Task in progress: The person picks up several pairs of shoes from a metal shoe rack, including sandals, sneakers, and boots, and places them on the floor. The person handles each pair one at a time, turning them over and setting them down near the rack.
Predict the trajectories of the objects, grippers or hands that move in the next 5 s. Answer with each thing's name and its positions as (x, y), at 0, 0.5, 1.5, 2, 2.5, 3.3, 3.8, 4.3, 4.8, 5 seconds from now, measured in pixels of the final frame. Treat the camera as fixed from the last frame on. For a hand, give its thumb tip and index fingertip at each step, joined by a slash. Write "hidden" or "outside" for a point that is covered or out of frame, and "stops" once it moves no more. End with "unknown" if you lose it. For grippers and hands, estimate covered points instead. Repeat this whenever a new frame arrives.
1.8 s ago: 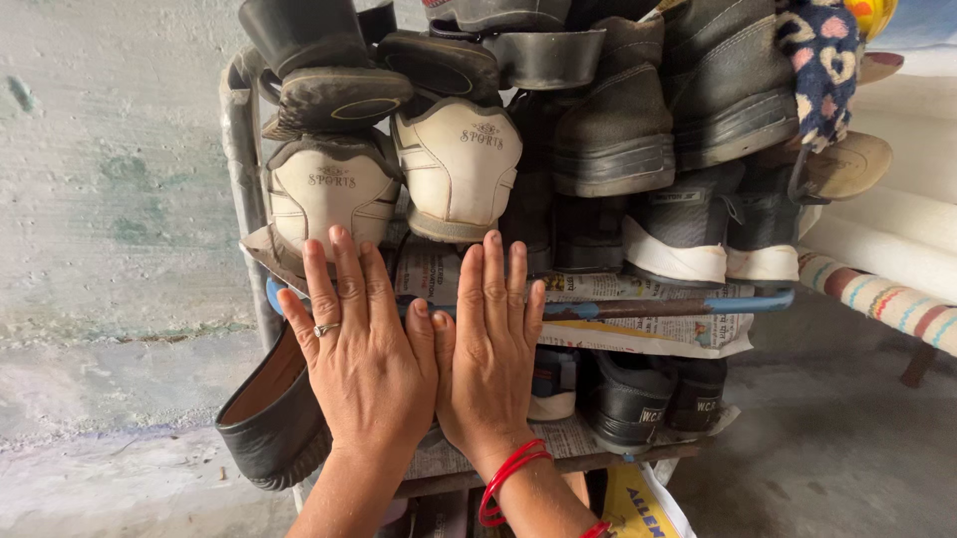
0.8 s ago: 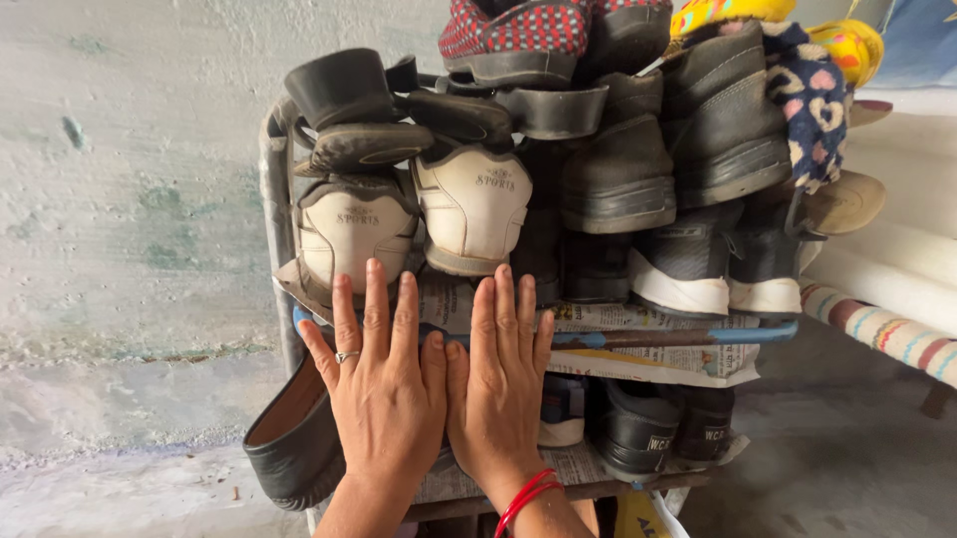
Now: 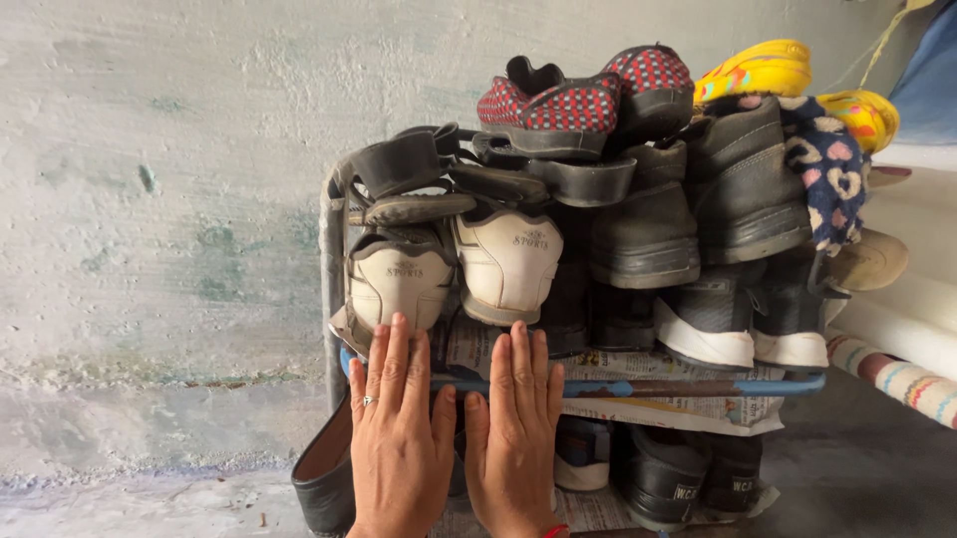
black toe-strap sandal: (401, 161) (401, 161) (401, 161) (401, 161) (401, 161) (432, 156) (432, 128) (422, 139) (421, 144) (410, 136)
grey dotted flip-flop: (416, 209) (416, 209) (416, 209) (416, 209) (416, 209) (437, 202) (448, 198) (450, 212) (451, 206) (446, 193)
red woven slip-on shoe: (549, 111) (549, 111) (549, 111) (549, 111) (549, 111) (549, 111) (539, 110) (536, 120) stops
left hand: (442, 390)/(415, 335) (427, 371)/(404, 313) (452, 284)/(356, 188) (436, 302)/(358, 205) (455, 246)/(360, 136) (471, 217)/(453, 123) (461, 210)/(461, 160) (450, 231)/(460, 154) (449, 218)/(456, 168) (451, 212)/(453, 166)
right hand: (478, 394)/(510, 337) (469, 382)/(512, 326) (459, 324)/(536, 219) (470, 303)/(547, 187) (470, 312)/(536, 195) (525, 206)/(545, 114) (513, 216)/(530, 96) (508, 217)/(504, 167) (504, 207)/(515, 177) (506, 206)/(518, 181)

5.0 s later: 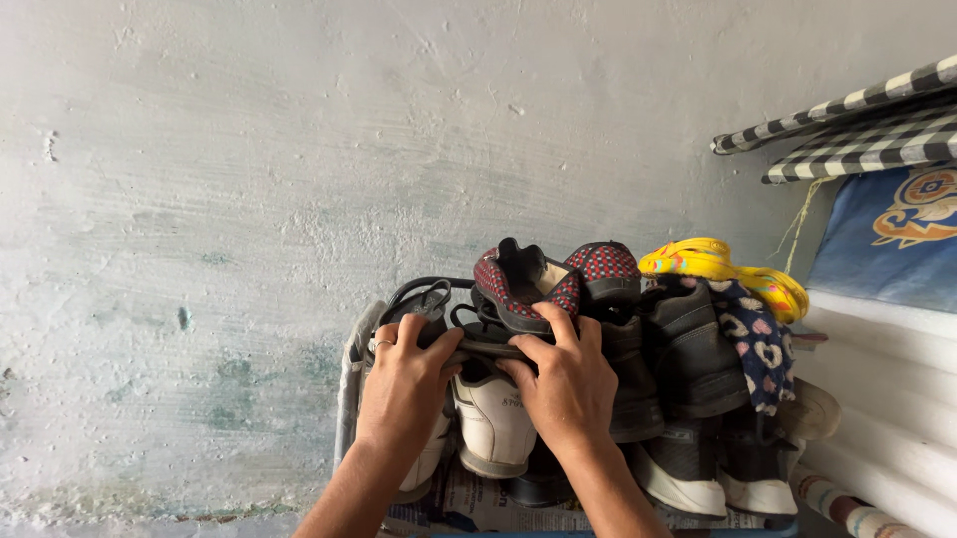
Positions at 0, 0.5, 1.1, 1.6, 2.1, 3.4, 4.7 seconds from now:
black toe-strap sandal: (425, 306) (422, 280) (409, 288) (413, 285) (400, 300) (364, 268) (324, 296)
grey dotted flip-flop: (453, 347) (442, 319) (448, 339) (439, 338) (439, 361) (397, 356) (421, 247)
grey dotted flip-flop: (487, 345) (490, 323) (492, 331) (491, 315) (480, 329) (488, 334) (488, 334)
left hand: (458, 370)/(460, 331) (445, 328)/(440, 291) (441, 360)/(456, 300) (432, 344)/(442, 301) (439, 371)/(434, 313) (344, 297)/(312, 241) (306, 330)/(278, 283)
right hand: (506, 367)/(516, 344) (505, 344)/(524, 328) (499, 357)/(511, 330) (510, 342)/(527, 330) (499, 356)/(508, 327) (410, 365)/(416, 346) (438, 196)/(444, 165)

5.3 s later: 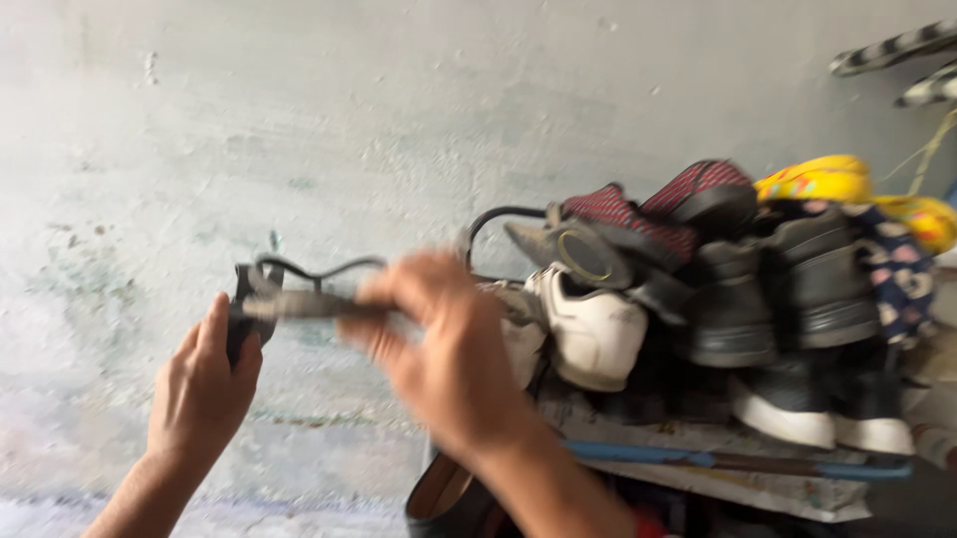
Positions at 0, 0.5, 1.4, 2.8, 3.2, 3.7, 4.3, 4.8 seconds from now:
black toe-strap sandal: (247, 311) outside outside hidden hidden hidden hidden hidden
grey dotted flip-flop: (321, 302) outside outside hidden hidden hidden hidden hidden
grey dotted flip-flop: (576, 253) (576, 253) (576, 253) (576, 253) (576, 253) (601, 283) (571, 261) (500, 220)
red woven slip-on shoe: (628, 221) (628, 221) (628, 221) (628, 221) (637, 242) (609, 233) (626, 213) (639, 184)
left hand: (252, 335)/(220, 294) outside outside (563, 292)/(576, 241) (596, 274)/(610, 223) (594, 291)/(599, 254) (552, 259)/(542, 249) (460, 208)/(443, 200)
right hand: (336, 328)/(361, 321) outside outside (602, 320)/(605, 304) (652, 279)/(675, 251) (617, 273)/(639, 224) (625, 245)/(657, 226) (628, 232)/(667, 218)

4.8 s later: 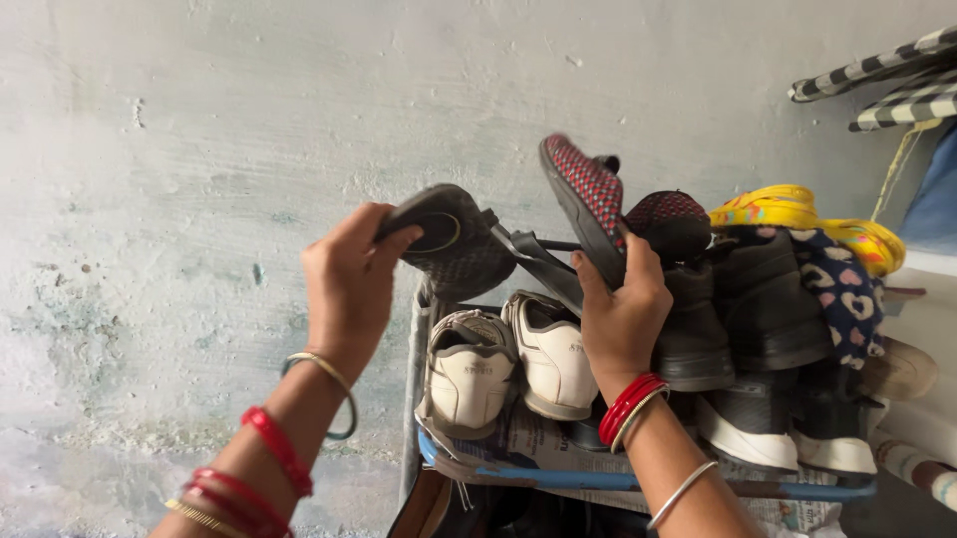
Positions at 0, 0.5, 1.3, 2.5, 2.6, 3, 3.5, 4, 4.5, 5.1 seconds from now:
grey dotted flip-flop: (452, 239) (236, 218) outside outside outside stops
red woven slip-on shoe: (586, 202) (434, 204) outside outside outside stops
red woven slip-on shoe: (668, 226) (668, 226) (668, 226) (668, 226) (668, 226) (668, 226) (668, 226) (668, 226) (668, 226) (633, 238)
black toe-strap sandal: (546, 266) (546, 266) (546, 266) (546, 266) (546, 266) (546, 266) (546, 266) (546, 266) (546, 266) (536, 305)
left hand: (413, 229)/(396, 222) (183, 239)/(165, 239) outside outside outside outside (310, 482)/(315, 438) (509, 316)/(521, 273) (600, 350)/(577, 307) (601, 358)/(576, 312)
right hand: (576, 248)/(613, 233) (428, 276)/(461, 249) outside outside outside outside (330, 482)/(317, 440) (531, 321)/(526, 271) (638, 288)/(651, 242) (622, 257)/(668, 195)

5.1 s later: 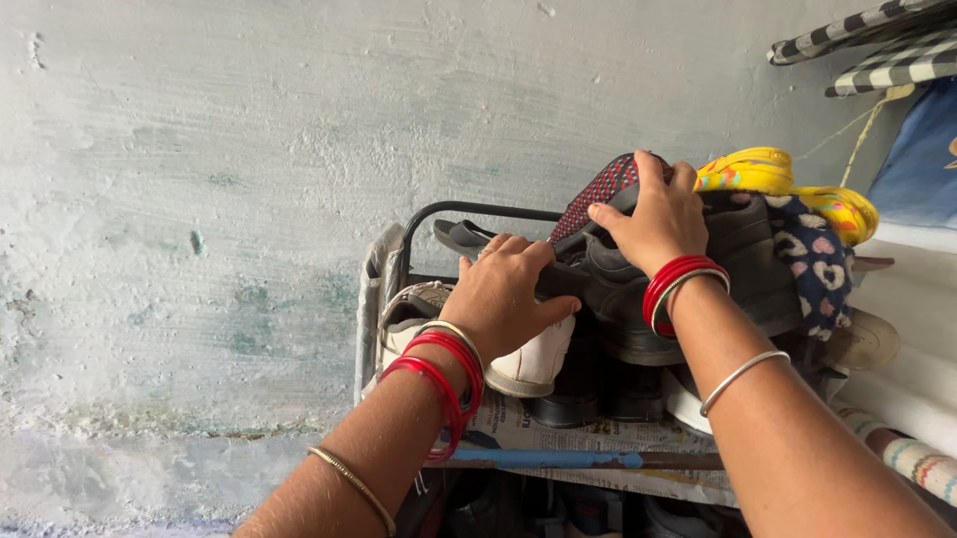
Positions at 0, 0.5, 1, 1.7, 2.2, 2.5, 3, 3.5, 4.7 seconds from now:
red woven slip-on shoe: (607, 194) (603, 195) (462, 134) (181, 482) outside outside outside stops
black toe-strap sandal: (508, 254) (508, 249) (451, 264) (451, 264) (451, 264) (451, 264) (451, 264) (451, 264) (542, 268)
left hand: (573, 311)/(549, 266) (571, 307)/(547, 254) (405, 179)/(398, 166) (155, 489)/(132, 458) outside outside outside (257, 453)/(254, 418) (556, 325)/(551, 244)
right hand: (595, 212)/(644, 149) (597, 225)/(624, 194) (464, 215)/(501, 169) outside/(185, 534) outside outside outside (261, 521)/(259, 478) (584, 291)/(609, 255)

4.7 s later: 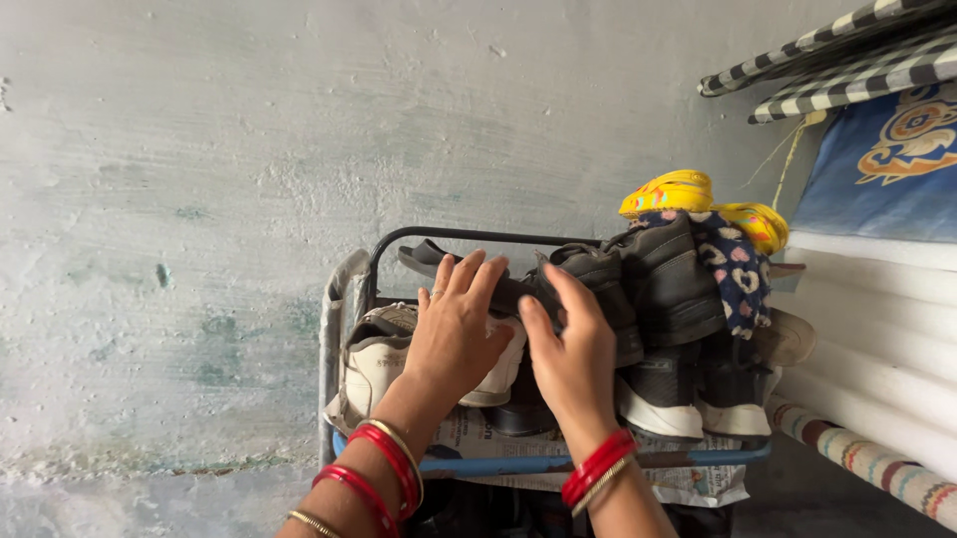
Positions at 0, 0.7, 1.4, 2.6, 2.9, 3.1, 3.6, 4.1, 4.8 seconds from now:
black toe-strap sandal: (486, 279) (419, 284) outside outside outside outside outside stops
left hand: (509, 333)/(499, 258) (370, 313)/(356, 282) outside/(113, 521) outside outside outside outside (292, 420)/(291, 376) (479, 388)/(463, 341)
right hand: (528, 299)/(550, 266) (414, 364)/(453, 331) outside outside outside outside outside (297, 480)/(306, 420) (485, 416)/(503, 369)

